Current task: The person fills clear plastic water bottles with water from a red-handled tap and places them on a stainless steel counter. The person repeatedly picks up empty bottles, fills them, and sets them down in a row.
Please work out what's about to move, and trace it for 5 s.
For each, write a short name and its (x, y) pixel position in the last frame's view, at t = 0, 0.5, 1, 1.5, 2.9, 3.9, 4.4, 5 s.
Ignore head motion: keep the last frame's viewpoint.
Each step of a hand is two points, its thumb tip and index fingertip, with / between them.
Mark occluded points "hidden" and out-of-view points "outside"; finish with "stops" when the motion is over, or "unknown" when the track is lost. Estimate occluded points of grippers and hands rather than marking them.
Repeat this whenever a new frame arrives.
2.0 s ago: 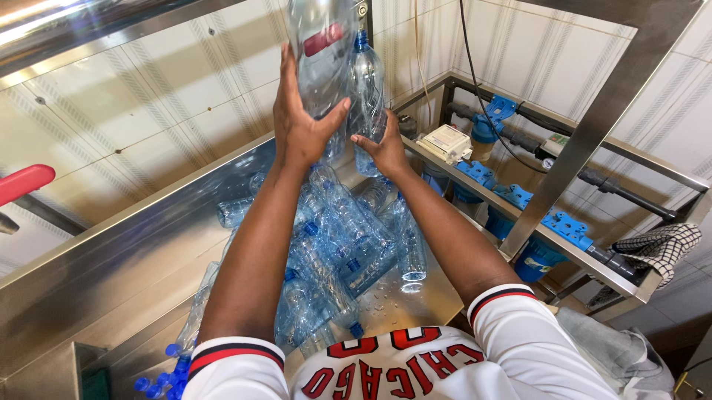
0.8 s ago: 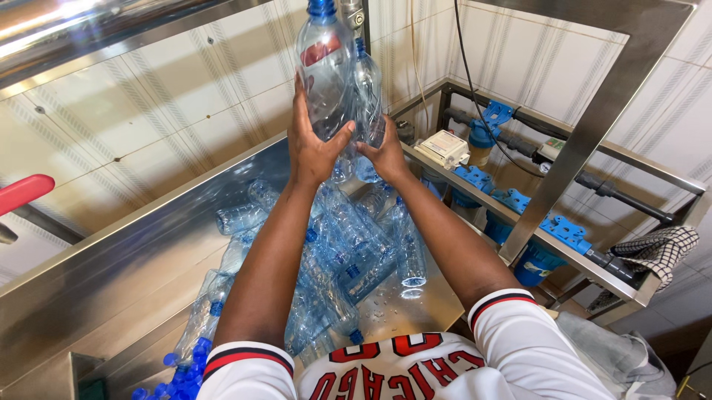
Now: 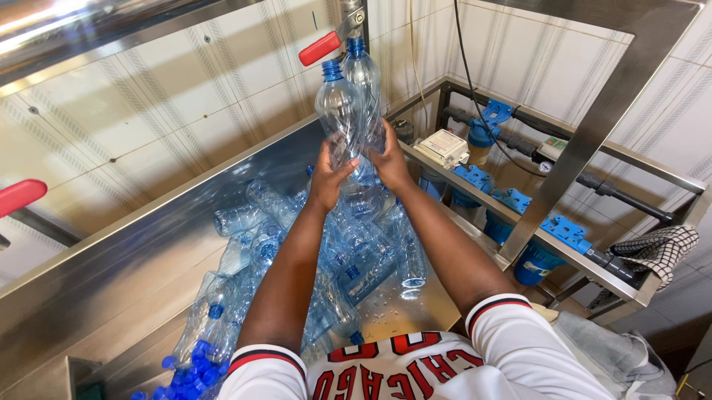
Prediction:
clear plastic bottle with blue neck: (339, 114) (342, 123) (347, 119) (343, 120) (412, 129) (413, 122) stops
left hand: (367, 152)/(344, 120) (365, 157)/(347, 126) (372, 159)/(353, 120) (365, 157)/(349, 118) (397, 101)/(363, 86) (388, 99)/(356, 94) stops
right hand: (352, 140)/(378, 107) (356, 137)/(371, 114) (347, 129)/(372, 83) (358, 124)/(373, 98) (420, 128)/(389, 120) (408, 134)/(400, 122) (420, 133)/(387, 121) (421, 135)/(389, 125)

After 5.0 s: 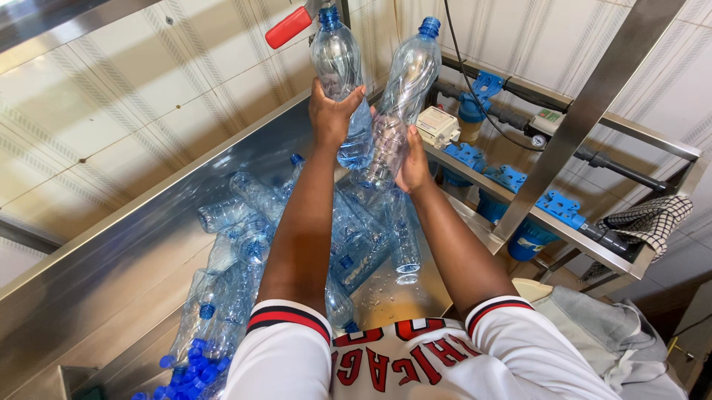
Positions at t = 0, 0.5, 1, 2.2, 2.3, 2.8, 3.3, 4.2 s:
right hand: (411, 118)/(376, 107) (398, 127)/(381, 104) (395, 128)/(382, 105) (389, 128)/(381, 102) stops

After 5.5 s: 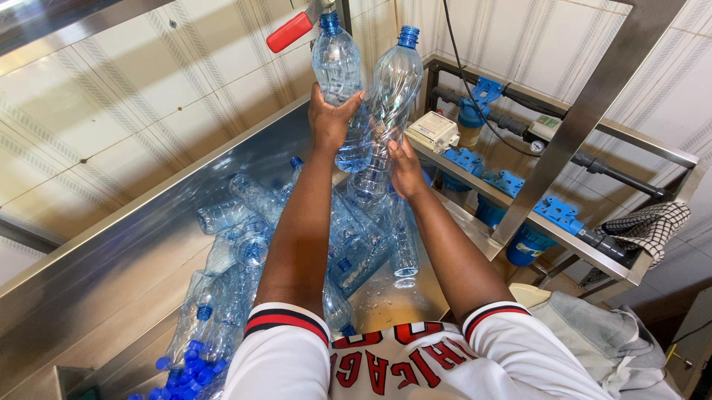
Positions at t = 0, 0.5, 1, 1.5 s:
clear plastic bottle with blue neck: (390, 109) (392, 110) (403, 96) (398, 95)
left hand: (369, 85)/(332, 80) (371, 84)/(333, 78) (371, 85)/(335, 80) (369, 102)/(333, 94)
right hand: (386, 135)/(380, 109) (388, 136)/(383, 108) (399, 126)/(400, 100) (378, 141)/(413, 95)

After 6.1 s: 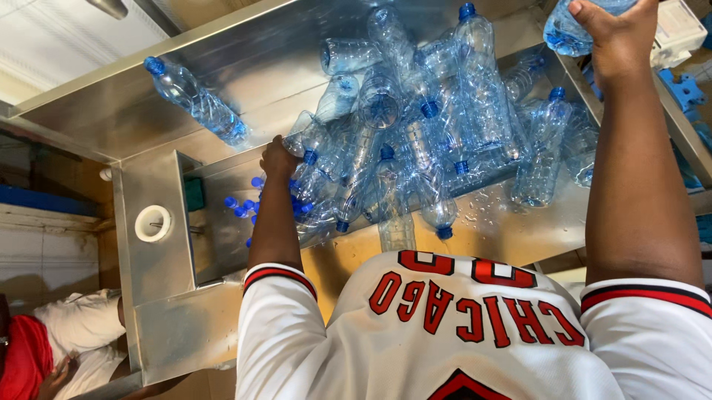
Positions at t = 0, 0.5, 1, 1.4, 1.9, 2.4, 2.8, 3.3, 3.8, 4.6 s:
clear plastic bottle with blue neck: hidden hidden (587, 18) outside outside outside (584, 5) (585, 6) outside outside
clear plastic bottle with blue neck: (298, 142) (272, 144) (284, 96) (334, 20) outside (617, 14) (613, 38) (612, 40) (614, 31) (624, 18)
clear plastic bottle with blue neck: hidden hidden hidden hidden (337, 130) (337, 130) (337, 130) (302, 103) (408, 7) hidden
left hand: (309, 159)/(285, 137) (292, 157)/(256, 131) (298, 116)/(275, 74) (356, 45)/(385, 11) (549, 11)/(619, 22) (589, 10)/(697, 31) (337, 53)/(331, 4) (302, 137)/(277, 113) (382, 39)/(349, 19) (542, 45)/(549, 14)

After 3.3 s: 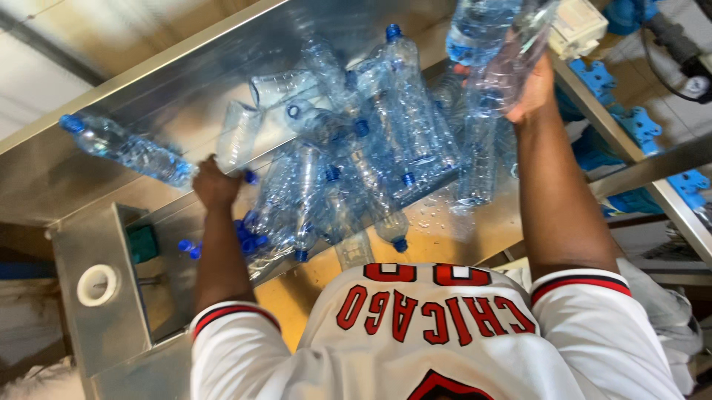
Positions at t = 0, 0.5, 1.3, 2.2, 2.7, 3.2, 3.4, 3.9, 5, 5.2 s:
clear plastic bottle with blue neck: (482, 24) (483, 14) (485, 3) outside outside outside outside outside stops
clear plastic bottle with blue neck: (512, 53) (514, 43) (521, 30) (524, 23) (566, 33) outside outside outside outside outside
clear plastic bottle with blue neck: (235, 142) (310, 46) hidden hidden hidden hidden hidden hidden hidden hidden
left hand: (246, 172)/(216, 151) (303, 71)/(269, 53) (459, 58)/(460, 27) unknown
right hand: (532, 79)/(480, 15) (540, 21)/(473, 17) (532, 21)/(491, 10) (542, 17)/(492, 3) (610, 25)/(527, 20) (552, 32)/outside (536, 24)/outside (509, 47)/outside (498, 48)/outside (496, 49)/outside

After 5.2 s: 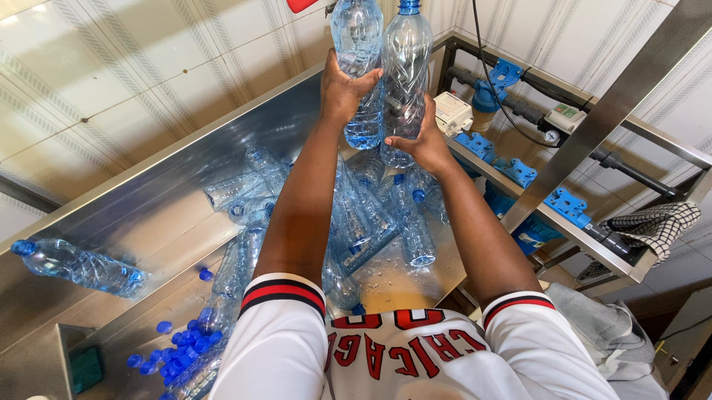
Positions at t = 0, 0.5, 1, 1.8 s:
clear plastic bottle with blue neck: (359, 67) (362, 66) (345, 86) (110, 239)
clear plastic bottle with blue neck: (406, 83) (409, 81) (404, 62) (373, 99)
left hand: (395, 62)/(330, 35) (394, 61)/(336, 35) (369, 95)/(332, 71) (62, 249)/(62, 243)
right hand: (378, 139)/(418, 83) (386, 135)/(424, 82) (403, 119)/(431, 60) (346, 104)/(379, 64)

